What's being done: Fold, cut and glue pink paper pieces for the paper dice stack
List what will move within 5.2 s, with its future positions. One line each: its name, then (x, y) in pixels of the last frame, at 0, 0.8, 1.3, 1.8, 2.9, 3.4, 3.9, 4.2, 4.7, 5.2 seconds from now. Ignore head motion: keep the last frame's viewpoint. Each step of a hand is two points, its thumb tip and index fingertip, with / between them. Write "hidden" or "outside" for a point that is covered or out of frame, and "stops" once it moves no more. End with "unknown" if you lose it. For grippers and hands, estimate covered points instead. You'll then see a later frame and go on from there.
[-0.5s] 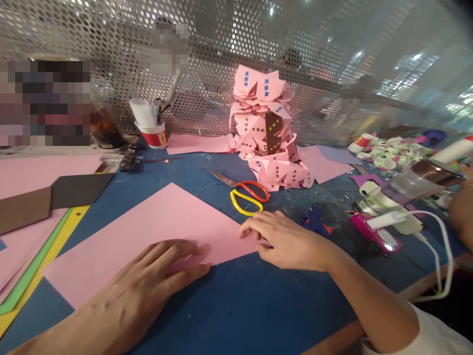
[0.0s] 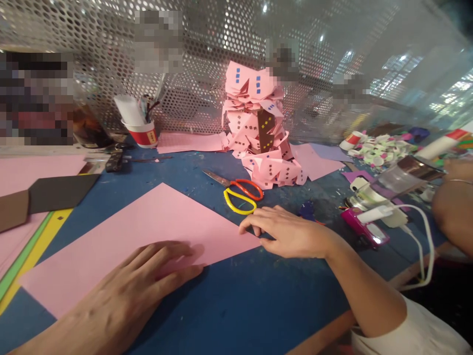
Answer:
left hand: (168, 278)/(202, 267) (169, 278)/(201, 268) (177, 275)/(213, 265) (174, 273)/(209, 266) (167, 280)/(199, 273) (158, 281)/(191, 276) (149, 286)/(185, 279) (141, 289)/(177, 283) (136, 293)/(175, 284) (135, 291)/(173, 283)
right hand: (268, 239)/(245, 238) (257, 224)/(242, 233) (234, 241)/(221, 250) (235, 241)/(220, 250) (237, 240)/(222, 251) stops

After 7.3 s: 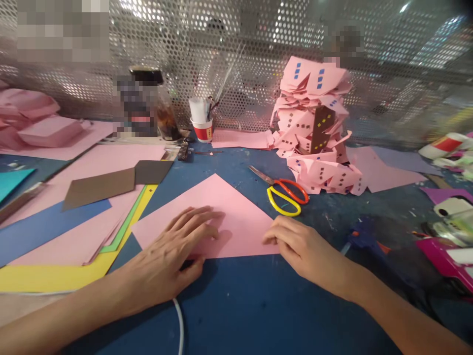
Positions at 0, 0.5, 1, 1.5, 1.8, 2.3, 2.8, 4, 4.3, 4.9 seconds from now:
left hand: (197, 254)/(219, 241) (189, 252)/(216, 231) (182, 252)/(216, 226) (172, 252)/(209, 230) (169, 253)/(205, 230) (153, 252)/(193, 224) (141, 251)/(191, 225) (192, 243)/(211, 223) (192, 243)/(212, 225) (192, 224)/(191, 197)
right hand: (281, 239)/(265, 245) (282, 240)/(265, 246) (282, 240)/(265, 247) (282, 240)/(265, 247) (281, 239)/(265, 247) (281, 239)/(264, 248) (282, 240)/(265, 248) (281, 250)/(266, 242) (288, 249)/(269, 238) (279, 236)/(271, 226)

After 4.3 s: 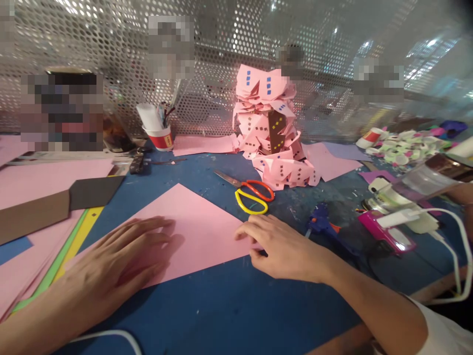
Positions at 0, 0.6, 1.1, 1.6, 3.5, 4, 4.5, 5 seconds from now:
large pink paper sheet: (173, 239) (173, 239) (176, 244) (179, 244) (132, 253) (180, 241) (183, 217) (185, 218)
left hand: (155, 266)/(177, 241) (153, 244)/(150, 214) (143, 243)/(147, 213) (144, 241)/(143, 211) (32, 248)/(81, 226) (131, 258)/(151, 247) (131, 242)/(132, 235) (134, 238)/(124, 244)
right hand: (257, 248)/(238, 242) (248, 237)/(240, 229) (244, 235)/(237, 230) (242, 229)/(236, 215) (238, 193)/(227, 186) (233, 231)/(228, 229) (233, 221)/(239, 230) (235, 222)/(243, 228)

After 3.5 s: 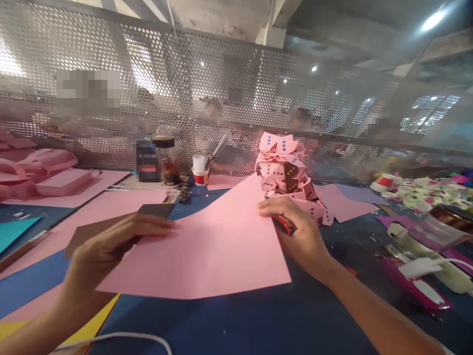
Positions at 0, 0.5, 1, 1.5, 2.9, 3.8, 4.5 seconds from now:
large pink paper sheet: (211, 251) (218, 262) (221, 241) (222, 243) stops
left hand: (158, 242)/(166, 236) (178, 270)/(192, 263) (180, 256)/(178, 252) (182, 253)/(171, 258) (180, 250)/(180, 241) (183, 266)/(198, 255) (186, 274)/(203, 256)
right hand: (267, 222)/(261, 217) (256, 259)/(251, 256) (256, 250)/(261, 259) (256, 251)/(264, 257) stops

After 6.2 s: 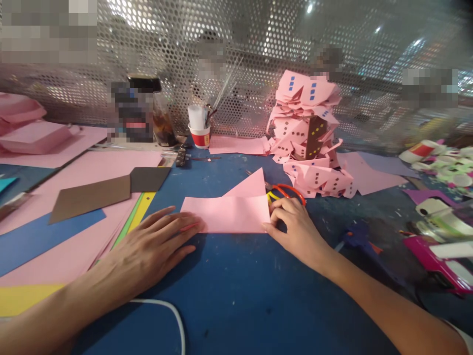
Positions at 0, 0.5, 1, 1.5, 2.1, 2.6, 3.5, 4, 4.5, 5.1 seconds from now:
left hand: (191, 246)/(207, 226) (195, 255)/(211, 230) (196, 256)/(211, 229) (196, 260)/(213, 231) (200, 262)/(216, 231) (202, 260)/(219, 232) (209, 268)/(224, 233) (209, 264)/(224, 233) stops
right hand: (266, 224)/(275, 228) (265, 224)/(274, 228) (266, 223)/(274, 228) (266, 224)/(275, 228) (265, 225)/(274, 228) (265, 224)/(274, 226) (278, 212)/(275, 211) (227, 227)/(228, 227) (231, 229)/(229, 226) (242, 230)/(238, 224)

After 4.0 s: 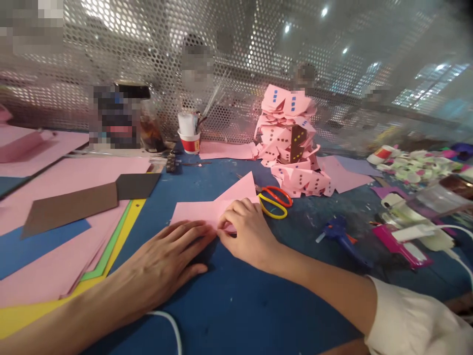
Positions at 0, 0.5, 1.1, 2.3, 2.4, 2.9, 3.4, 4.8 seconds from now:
left hand: (205, 266)/(219, 234) (206, 266)/(219, 235) (205, 266)/(219, 235) (204, 266)/(219, 235) (204, 266)/(218, 235) (205, 267)/(219, 235) (207, 270)/(221, 236) (221, 228)/(214, 229)
right hand: (222, 228)/(222, 229) (225, 231)/(224, 228) (235, 231)/(232, 225) (251, 230)/(245, 225) (252, 230)/(246, 225) (258, 229)/(250, 225) (264, 229)/(254, 226) (255, 230)/(245, 234)

